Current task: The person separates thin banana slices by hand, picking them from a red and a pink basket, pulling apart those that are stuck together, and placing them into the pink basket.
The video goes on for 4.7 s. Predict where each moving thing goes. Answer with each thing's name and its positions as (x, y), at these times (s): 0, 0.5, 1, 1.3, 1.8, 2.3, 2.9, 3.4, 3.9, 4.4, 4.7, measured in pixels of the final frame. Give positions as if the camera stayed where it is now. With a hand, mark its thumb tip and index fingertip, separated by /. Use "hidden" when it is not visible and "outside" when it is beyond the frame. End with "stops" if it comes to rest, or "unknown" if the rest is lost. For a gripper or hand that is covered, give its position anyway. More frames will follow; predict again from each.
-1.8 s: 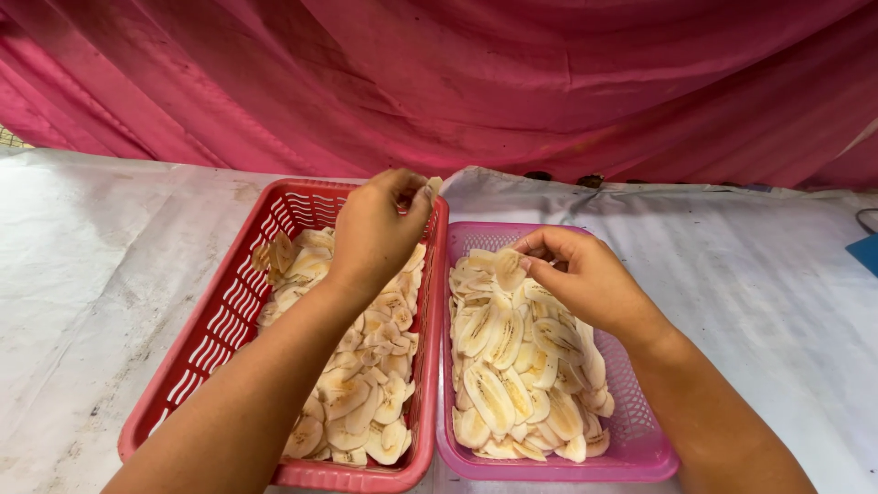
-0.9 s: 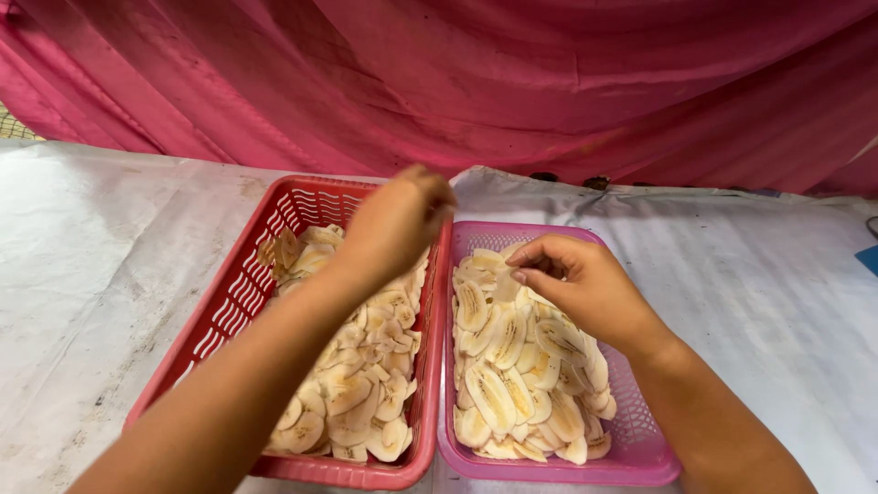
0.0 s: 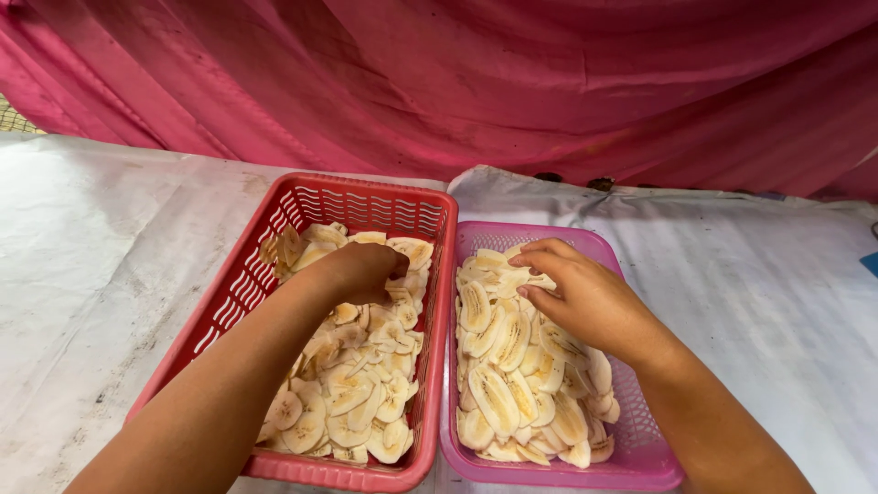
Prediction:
clump of banana slices: hidden hidden (381, 276) (378, 229) (457, 269) (451, 257) (482, 279) (490, 287) (487, 286) (475, 270) (476, 283)
left hand: (387, 306)/(398, 277) (387, 317)/(405, 284) (384, 290)/(386, 264) (377, 218)/(365, 186) (462, 243)/(454, 230) (450, 231)/(457, 227) (487, 271)/(468, 232) (494, 286)/(477, 242) (503, 281)/(489, 256) (479, 272)/(465, 236) (484, 281)/(473, 248)
right hand: (520, 291)/(513, 261) (521, 294)/(514, 264) (520, 295)/(514, 266) (521, 295)/(514, 264) (507, 292)/(495, 277) (559, 232)/(548, 222) (511, 287)/(505, 259) (523, 281)/(509, 255) (518, 286)/(505, 263) (524, 272)/(516, 258) (509, 309)/(502, 287)

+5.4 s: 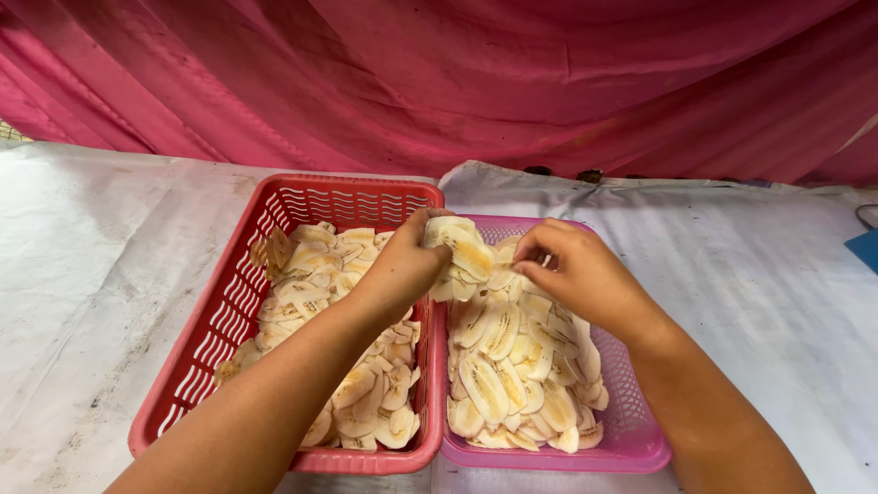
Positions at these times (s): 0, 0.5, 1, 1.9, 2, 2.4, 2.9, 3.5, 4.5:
clump of banana slices: (458, 257) (466, 263) (470, 269) (469, 276) (467, 276) (467, 260) (471, 259) (477, 258) (477, 253)
left hand: (451, 247)/(453, 219) (457, 269)/(457, 224) (479, 270)/(476, 229) (474, 271)/(468, 233) (479, 266)/(469, 234) (459, 265)/(459, 225) (456, 271)/(461, 222) (484, 269)/(471, 227) (469, 252)/(471, 229)
right hand: (516, 267)/(517, 261) (512, 258)/(506, 246) (501, 285)/(487, 253) (497, 292)/(489, 267) (496, 293)/(491, 265) (543, 232)/(537, 213) (503, 256)/(497, 239) (501, 274)/(487, 249) (504, 268)/(508, 248)

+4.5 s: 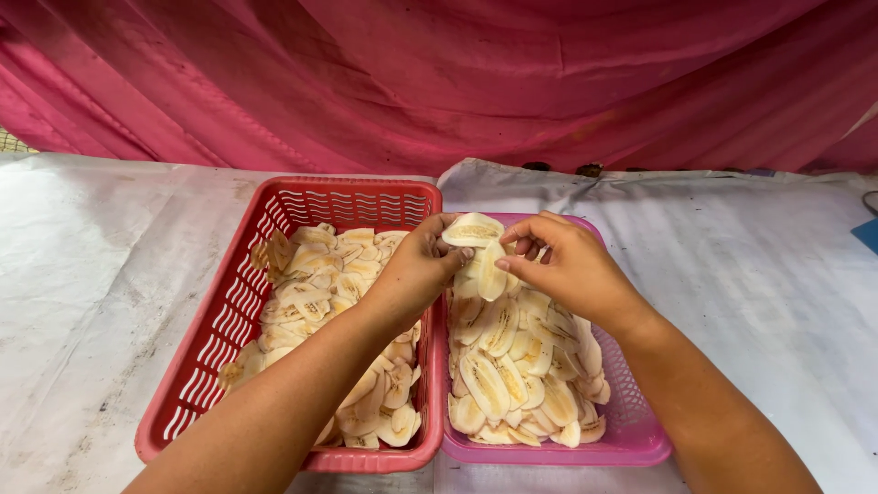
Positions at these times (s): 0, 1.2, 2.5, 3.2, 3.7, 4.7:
clump of banana slices: (476, 250) (480, 259) (457, 247) (462, 244) (477, 258) hidden
thin banana slice: hidden hidden (548, 212) (527, 337) stops
left hand: (468, 250)/(471, 227) (489, 269)/(487, 242) (447, 240)/(452, 201) (446, 262)/(453, 199) (467, 260)/(462, 208) (464, 285)/(462, 195)
right hand: (503, 265)/(507, 245) (503, 264)/(495, 248) (577, 201)/(572, 186) (528, 295)/(505, 291) (508, 275)/(495, 261) (537, 231)/(527, 215)

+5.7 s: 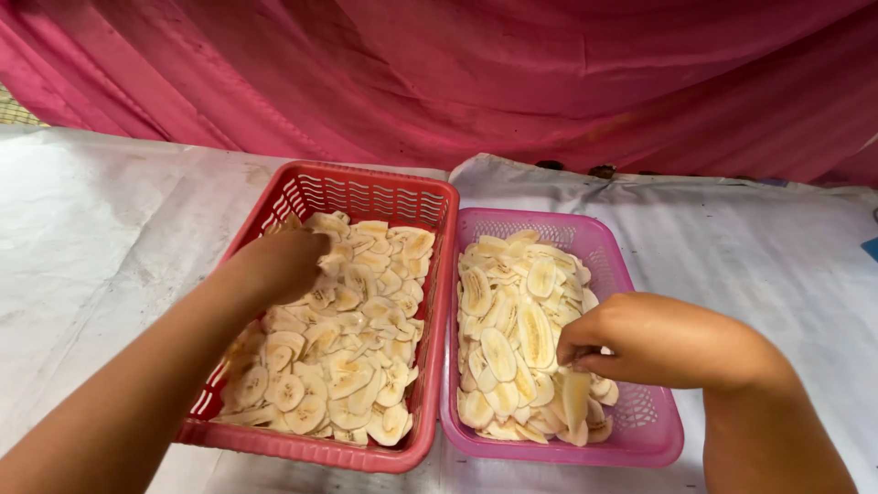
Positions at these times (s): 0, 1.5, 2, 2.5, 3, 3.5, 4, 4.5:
clump of banana slices: hidden (345, 276) (489, 257) (498, 275) (491, 240) (514, 241) stops
left hand: (314, 276)/(322, 255) (345, 287)/(342, 262) (481, 238)/(501, 236) (497, 260)/(518, 254) (455, 233)/(484, 218) (494, 249)/(505, 211) (514, 251)/(501, 214) (503, 232)/(499, 215)
right hand: (579, 370)/(567, 362) (549, 327)/(533, 293) (512, 284)/(497, 257) (519, 301)/(520, 284) (564, 281)/(561, 273) (514, 277)/(517, 250) (520, 270)/(518, 254) (526, 264)/(520, 250)

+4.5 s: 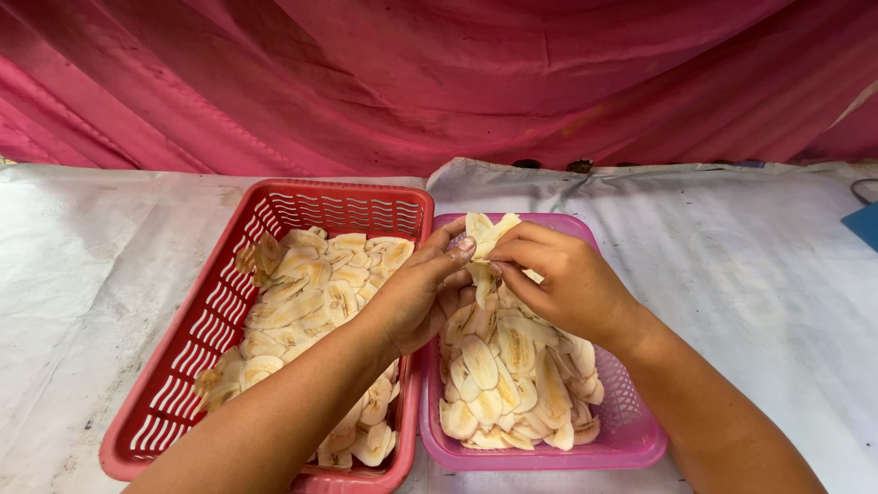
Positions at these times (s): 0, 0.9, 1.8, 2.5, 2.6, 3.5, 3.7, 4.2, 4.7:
clump of banana slices: (487, 250) (474, 247) (468, 234) (477, 251) (476, 252) (478, 258) (495, 268) (475, 254) (462, 251)
thin banana slice: hidden hidden hidden hidden hidden hidden hidden (511, 253) (512, 388)
left hand: (474, 240)/(472, 222) (460, 251)/(468, 227) (460, 245)/(463, 218) (465, 252)/(472, 232) (466, 253)/(476, 232) (461, 245)/(475, 233) (483, 266)/(480, 230) (469, 268)/(470, 224) (449, 244)/(456, 226)
right hand: (495, 272)/(489, 258) (567, 271)/(563, 270) (531, 257)/(527, 259) (494, 274)/(497, 249) (492, 275)/(501, 255) (500, 315)/(498, 308) (524, 254)/(521, 247) (531, 249)/(530, 235) (528, 389)/(523, 379)

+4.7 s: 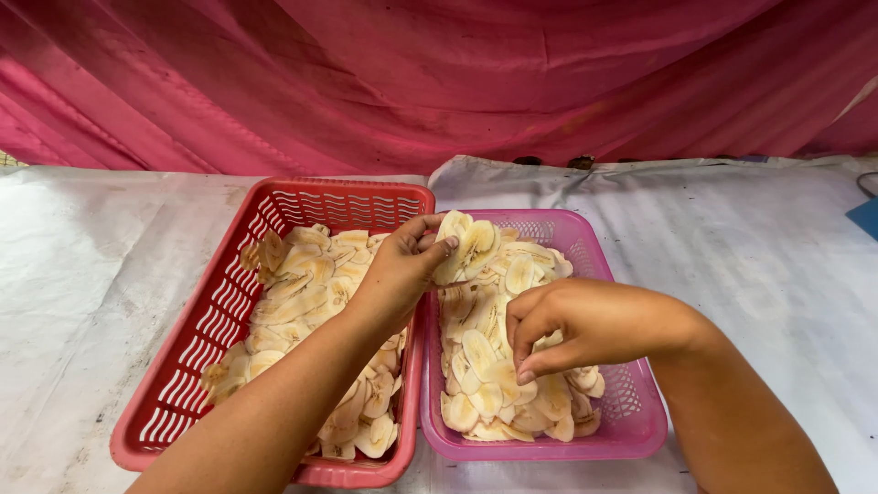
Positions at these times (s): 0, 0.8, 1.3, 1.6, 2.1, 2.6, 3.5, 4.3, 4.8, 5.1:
thin banana slice: (513, 381) (493, 384) stops
left hand: (450, 240)/(458, 222) (455, 251)/(466, 234) (455, 257)/(464, 219) (475, 261)/(480, 225) (472, 258)/(456, 201) (478, 273)/(472, 209) (467, 245)/(466, 224) (474, 264)/(479, 244) (463, 259)/(468, 233) (472, 256)/(475, 232)
right hand: (529, 383)/(525, 373) (502, 292)/(501, 281) (496, 279)/(491, 265) (496, 272)/(506, 266) (498, 273)/(492, 247) (508, 256)/(511, 237) (507, 256)/(499, 247) (529, 237)/(519, 228) (553, 225)/(546, 212) (514, 249)/(499, 236)

